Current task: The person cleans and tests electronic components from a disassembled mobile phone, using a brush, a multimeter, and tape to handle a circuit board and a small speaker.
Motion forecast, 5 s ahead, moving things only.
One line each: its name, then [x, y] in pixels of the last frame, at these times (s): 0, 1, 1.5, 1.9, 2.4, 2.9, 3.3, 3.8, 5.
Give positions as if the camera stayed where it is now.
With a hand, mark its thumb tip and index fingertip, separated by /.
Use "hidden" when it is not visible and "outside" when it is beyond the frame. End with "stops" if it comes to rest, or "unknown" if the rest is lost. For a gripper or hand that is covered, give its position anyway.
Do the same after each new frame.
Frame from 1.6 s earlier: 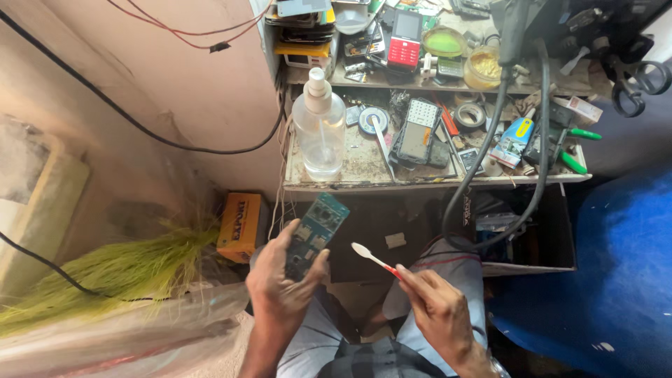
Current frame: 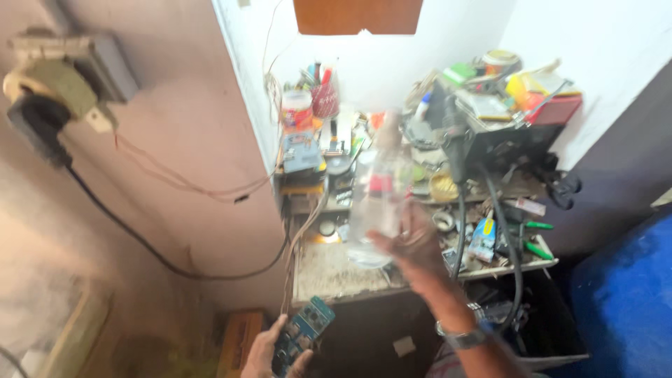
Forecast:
blue-green circuit board: [301, 334] [332, 281] [326, 277] [330, 277] [335, 275] [324, 272] stops
red and white toothbrush: hidden hidden [468, 106] [425, 231] [430, 249] stops
left hand: [308, 350]/[281, 317] [322, 290]/[310, 263] [321, 290]/[310, 261] [324, 292]/[315, 261] [327, 287]/[322, 256] [327, 284]/[319, 257] outside/[270, 356] outside outside
right hand: [371, 234]/[380, 199] outside [436, 130]/[437, 115] [427, 249]/[430, 228] [452, 308]/[451, 296] outside outside [519, 345]/[514, 330] [538, 334]/[518, 313]

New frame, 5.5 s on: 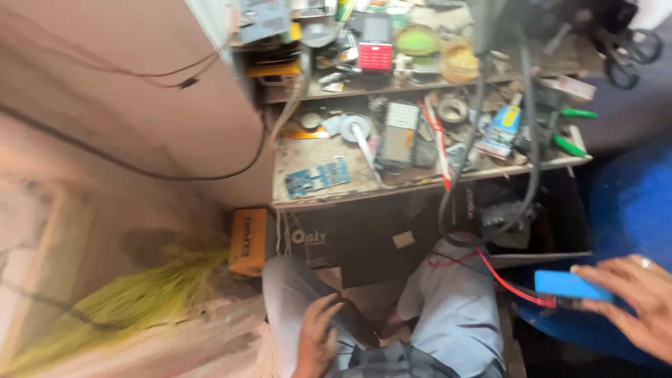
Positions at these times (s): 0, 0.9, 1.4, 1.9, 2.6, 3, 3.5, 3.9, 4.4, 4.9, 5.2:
blue multimeter: [575, 289] [345, 311] [332, 307] [330, 309] [324, 303] [323, 311] [323, 321] [320, 323] [323, 298] stops
left hand: [331, 333]/[340, 305] [321, 337]/[333, 316] [324, 332]/[342, 300] [324, 325]/[337, 297] [315, 318]/[331, 295] [307, 318]/[338, 314] [305, 319]/[340, 316] [302, 322]/[334, 320] [313, 315]/[319, 292] [316, 316]/[312, 289] [312, 309]/[303, 277]
right hand: [591, 302]/[577, 264] [397, 307]/[386, 252] [351, 280]/[340, 249] [367, 262]/[345, 257] [366, 250]/[345, 245] [345, 273]/[333, 259] [342, 280]/[333, 274] [337, 286]/[327, 276] [359, 274]/[356, 258] [337, 296]/[338, 269] [339, 295]/[336, 271]

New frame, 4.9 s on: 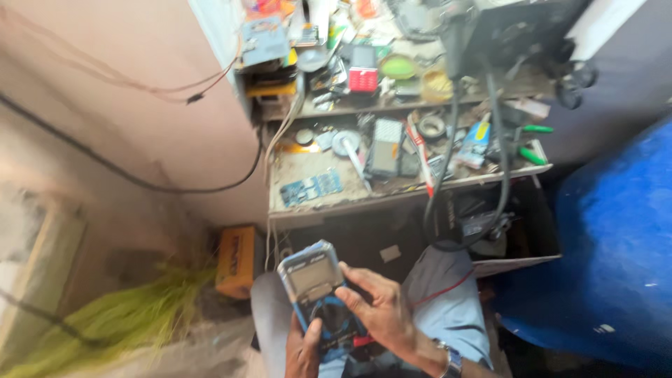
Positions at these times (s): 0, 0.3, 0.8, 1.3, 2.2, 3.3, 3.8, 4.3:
blue multimeter: [321, 298] [323, 305] [292, 319] [293, 318] [282, 316] stops
black tape roll: [432, 127] [432, 127] [432, 127] [419, 125] [362, 292] [362, 295] [365, 294] [391, 306]
left hand: [316, 321]/[312, 295] [311, 317]/[301, 286] [274, 311]/[270, 312] [283, 312]/[288, 309] [350, 325]/[334, 298] [355, 311]/[346, 294] [360, 313]/[352, 300] [382, 318]/[374, 309]
right hand: [340, 293]/[340, 268] [342, 293]/[338, 271] [436, 168]/[434, 152] [421, 144]/[426, 137] [371, 309]/[369, 298] [374, 310]/[371, 294] [373, 306]/[370, 298] [395, 317]/[393, 309]

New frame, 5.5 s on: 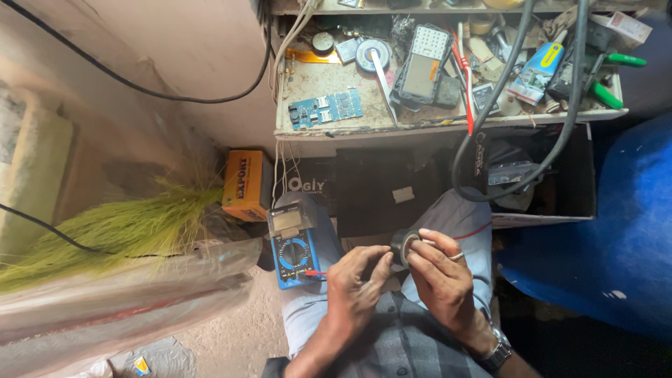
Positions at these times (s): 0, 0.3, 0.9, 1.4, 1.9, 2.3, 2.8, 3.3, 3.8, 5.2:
left hand: [389, 257]/[385, 250] [384, 253]/[376, 252] [390, 262]/[384, 255] [390, 261]/[383, 248] [387, 264]/[379, 259] [384, 261]/[379, 250] [377, 259]/[372, 257] [380, 263]/[377, 250] [383, 262]/[374, 260] [385, 265]/[381, 254]
right hand: [411, 258]/[408, 249] [408, 264]/[401, 253] [406, 260]/[403, 253] [406, 259]/[404, 252] [407, 258]/[401, 252] stops

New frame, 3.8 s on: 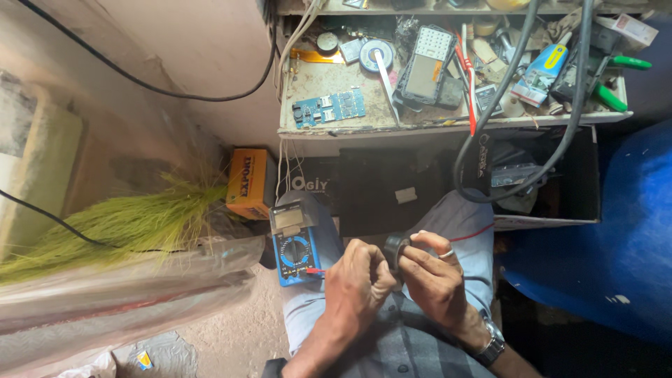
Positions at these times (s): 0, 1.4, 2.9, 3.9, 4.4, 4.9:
black tape roll: [397, 253] [403, 251] [394, 301] [396, 290] [401, 289] [405, 294]
black-handled scissors: hidden hidden hidden hidden [487, 310] [469, 301]
left hand: [384, 262]/[375, 259] [387, 265]/[382, 253] [380, 292]/[375, 284] [389, 276]/[384, 270] [394, 276]/[388, 270] [399, 281]/[395, 272]
right hand: [405, 261]/[396, 255] [403, 263]/[399, 255] [461, 259]/[455, 247] unknown

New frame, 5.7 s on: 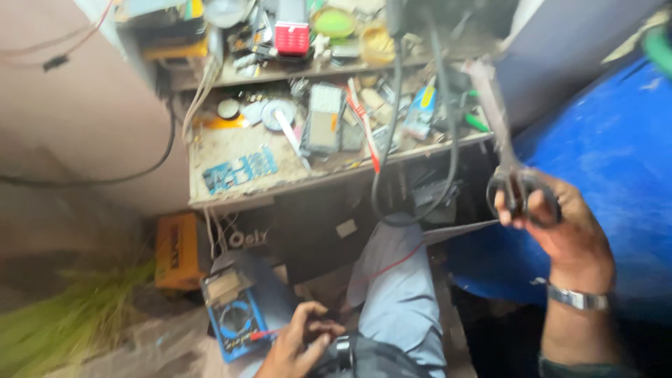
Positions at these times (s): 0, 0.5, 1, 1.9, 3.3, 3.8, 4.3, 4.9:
blue multimeter: [234, 312] [234, 312] [234, 312] [234, 312] [265, 312] [278, 334] [286, 343] [290, 344]
black tape roll: [344, 352] [344, 352] [302, 303] [412, 110] [398, 110] stops
black-handled scissors: [510, 168] [508, 63] [509, 37] hidden hidden hidden hidden hidden
small piece of black tape: hidden hidden hidden hidden hidden [290, 274] [292, 316] [288, 312]
left hand: [325, 336]/[322, 315] [299, 318]/[304, 301] [299, 298]/[264, 279] [255, 302]/[267, 287] [229, 297]/[236, 282] [269, 315]/[257, 284] [274, 315]/[269, 291] [275, 310]/[270, 293]
right hand: [539, 202]/[501, 182] [522, 54]/[511, 65] [505, 77]/[505, 78] [408, 143]/[412, 126] [276, 315]/[287, 270] [285, 358]/[297, 280] [304, 309]/[303, 311] [290, 313]/[296, 314]

